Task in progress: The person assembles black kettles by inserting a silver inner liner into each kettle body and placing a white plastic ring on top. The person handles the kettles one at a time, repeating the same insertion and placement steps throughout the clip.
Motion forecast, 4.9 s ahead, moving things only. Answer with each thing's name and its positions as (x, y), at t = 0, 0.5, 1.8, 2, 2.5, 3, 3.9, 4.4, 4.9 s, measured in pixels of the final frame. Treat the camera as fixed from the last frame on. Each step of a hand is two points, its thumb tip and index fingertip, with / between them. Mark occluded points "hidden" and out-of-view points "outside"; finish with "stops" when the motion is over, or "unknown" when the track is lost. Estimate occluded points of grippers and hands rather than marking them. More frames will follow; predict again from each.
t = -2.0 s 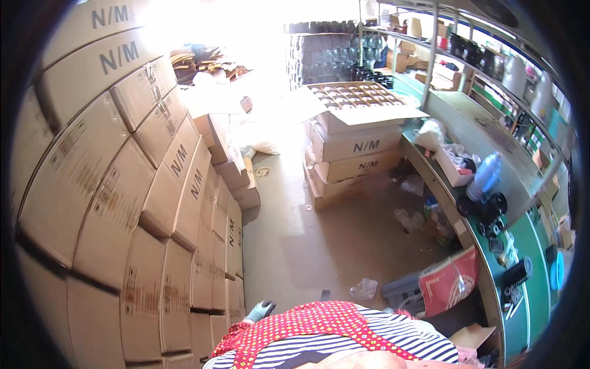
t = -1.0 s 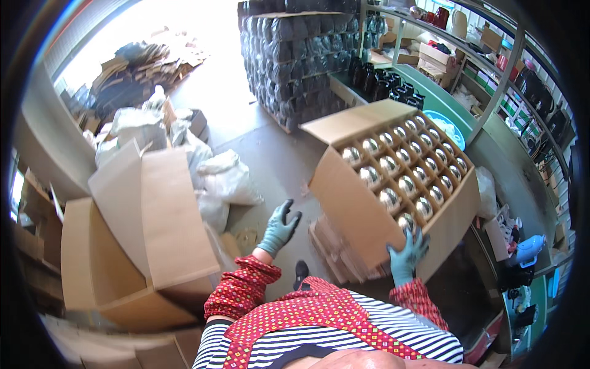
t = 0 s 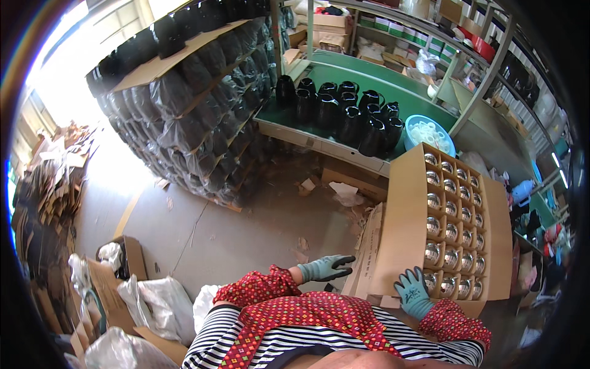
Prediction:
bunch of black kettle bodies: hidden (168, 33) (158, 54) (167, 42) (167, 41) (177, 34) hidden hidden hidden
bunch of black kettle bodies: hidden outside outside (254, 1) outside (222, 10) (284, 28) (373, 69) (377, 62)
left hand: (349, 273)/(353, 258) (245, 153)/(249, 131) (150, 29)/(146, 33) (157, 26)/(152, 30) (167, 22)/(162, 24) (166, 17)/(160, 19) unknown
right hand: (399, 299)/(398, 284) (367, 249)/(371, 238) outside outside (233, 1)/outside (214, 6)/(200, 10) (304, 28)/(291, 19) (385, 62)/(386, 48) (382, 64)/(390, 56)

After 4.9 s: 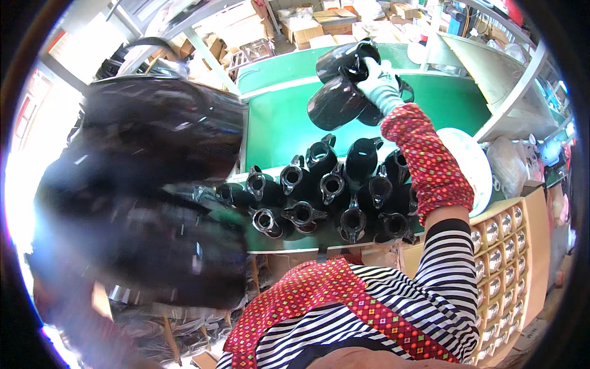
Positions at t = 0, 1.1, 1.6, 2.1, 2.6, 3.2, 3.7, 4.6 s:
bunch of black kettle bodies: hidden (261, 148) (270, 144) (283, 139) stops
bunch of black kettle bodies: (350, 88) (320, 129) (316, 125) (331, 127) stops
silver inner liner: hidden hidden (511, 247) (511, 247) (511, 247) (511, 247) (511, 247) (528, 243)
right hand: (358, 83)/(365, 59) (305, 128)/(322, 110) (313, 136)/(319, 120) (436, 279)/(472, 251) (445, 324)/(473, 316) (497, 283)/(513, 270) (493, 255)/(506, 246) (528, 252)/(539, 234)

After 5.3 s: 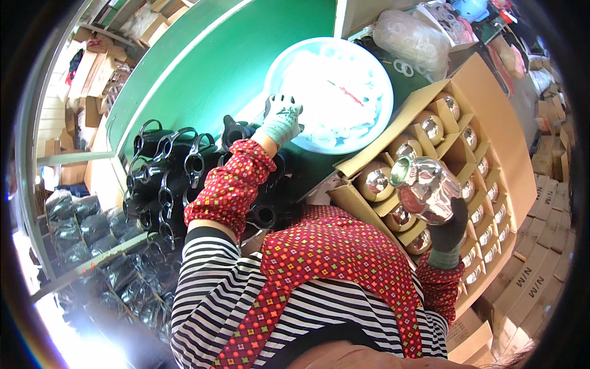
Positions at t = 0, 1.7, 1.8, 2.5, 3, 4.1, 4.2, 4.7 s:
black kettle body: (236, 134) (248, 136) (249, 135) (291, 262) (360, 212) (295, 159) (268, 139) (217, 58)
silver inner liner: (426, 187) (385, 158) (386, 158) (378, 177) (362, 193) hidden hidden (217, 60)
white plastic ring: hidden (359, 128) (359, 127) (362, 158) (364, 182) hidden hidden hidden
left hand: (300, 127)/(298, 114) (267, 139)/(228, 112) (265, 140)/(228, 114) (303, 286)/(237, 147) (346, 275)/(330, 175) (242, 180)/(258, 130) (232, 156)/(239, 114) (220, 80)/(223, 71)
right hand: (430, 212)/(449, 193) (390, 176)/(408, 157) (395, 175)/(411, 153) (351, 191)/(360, 158) (361, 203)/(367, 165) (349, 224)/(371, 188) (322, 199)/(339, 185) (242, 103)/(224, 86)

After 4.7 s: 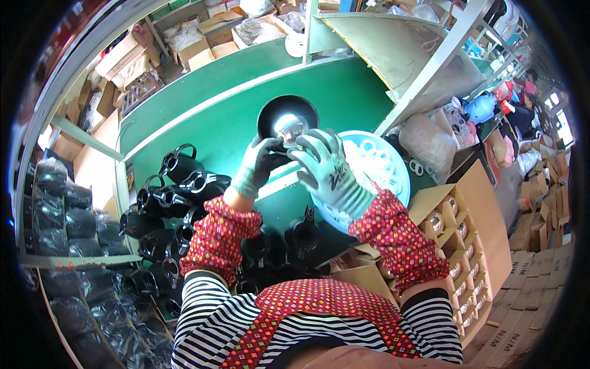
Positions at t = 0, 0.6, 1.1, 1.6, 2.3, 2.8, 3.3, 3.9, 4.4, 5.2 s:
black kettle body: (288, 125) (271, 102) (287, 100) stops
black kettle body: (234, 217) (234, 217) (234, 217) (234, 217) (234, 217) (234, 217) (234, 217) (234, 217) (224, 193) (400, 289)
silver inner liner: (289, 127) (270, 96) (288, 96) stops
silver inner liner: (435, 222) (435, 222) (429, 219) (445, 214) (420, 272) (424, 302) (418, 304) (407, 255) (408, 261) (416, 304)
white plastic ring: hidden hidden hidden hidden (378, 236) (386, 260) (420, 283) (391, 224) (383, 233) hidden
left hand: (279, 145)/(283, 136) (269, 118)/(264, 103) (309, 134)/(310, 128) (357, 188)/(358, 182) (385, 235)/(392, 218) (390, 259)/(402, 232) (415, 300)/(435, 250) (369, 246)/(368, 198) (240, 202)/(213, 175) (391, 328)/(427, 268)
right hand: (302, 177)/(295, 157) (426, 269)/(435, 258) (421, 226)/(434, 212) (440, 226)/(453, 203) (414, 304)/(448, 251) (402, 323)/(457, 294) (389, 321)/(418, 321) (421, 279)/(423, 253) (422, 271)/(410, 247) (387, 295)/(401, 267)

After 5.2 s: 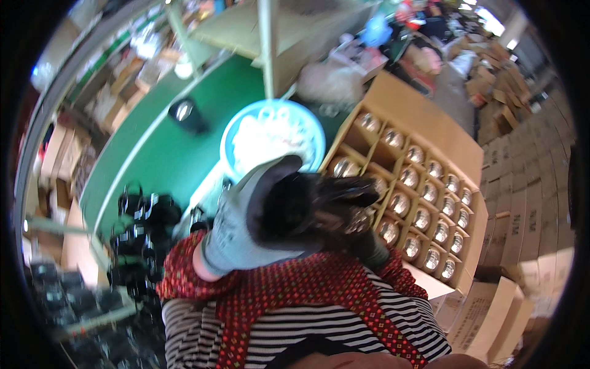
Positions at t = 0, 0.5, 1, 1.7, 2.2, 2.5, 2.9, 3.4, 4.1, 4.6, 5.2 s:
black kettle body: (309, 208) (319, 218) (310, 209) (176, 147) (179, 137) (195, 127) stops
silver inner liner: (355, 220) (316, 220) (310, 211) (177, 152) (175, 138) (192, 125) stops
silver inner liner: (394, 137) (394, 137) (394, 137) (394, 137) (394, 137) (394, 137) (394, 137) (399, 135) (364, 147) (303, 179) (303, 183)
white plastic ring: hidden hidden hidden hidden hidden hidden hidden hidden (259, 145) (251, 164) (243, 177)
left hand: (309, 248)/(292, 165) (317, 259)/(305, 177) (307, 255)/(290, 173) (173, 178)/(187, 165) (190, 149)/(194, 148) (202, 143)/(203, 140) (190, 154)/(183, 143) (257, 155)/(248, 149) (255, 144)/(249, 140) (247, 178)/(244, 163) (269, 211)/(235, 156)
right hand: (327, 227)/(328, 194) (339, 227)/(338, 197) (325, 222)/(326, 194) (225, 181)/(215, 172) (206, 175)/(192, 158) (282, 179)/(276, 161) (379, 158)/(387, 143) (387, 144)/(398, 126) (380, 159)/(391, 125) (310, 221)/(338, 150) (305, 229)/(338, 156)

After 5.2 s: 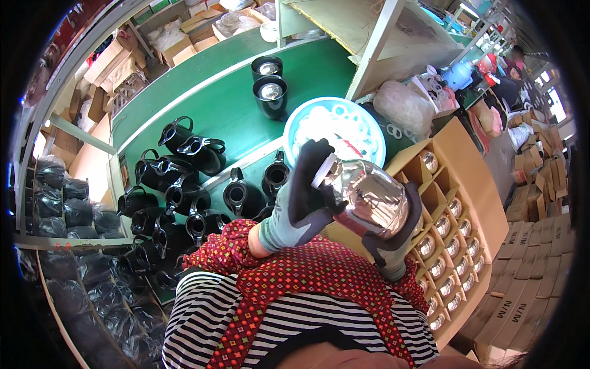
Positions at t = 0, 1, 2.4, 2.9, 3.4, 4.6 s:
black kettle body: (204, 155) (206, 142) (364, 227) (362, 217) (363, 217) (303, 156)
silver inner liner: (367, 196) (368, 195) (351, 222) (348, 215) (349, 213) (330, 157)
white plastic ring: (324, 171) (355, 172) hidden hidden hidden hidden
left hand: (335, 212)/(324, 147) (209, 146)/(199, 116) (353, 269)/(371, 181) (352, 260)/(362, 173) (355, 261)/(366, 171) (238, 154)/(262, 134)
right hand: (354, 240)/(408, 187) (386, 207)/(376, 188) (362, 232)/(367, 202) (355, 227)/(360, 195) (351, 225)/(358, 193) (317, 208)/(338, 169)

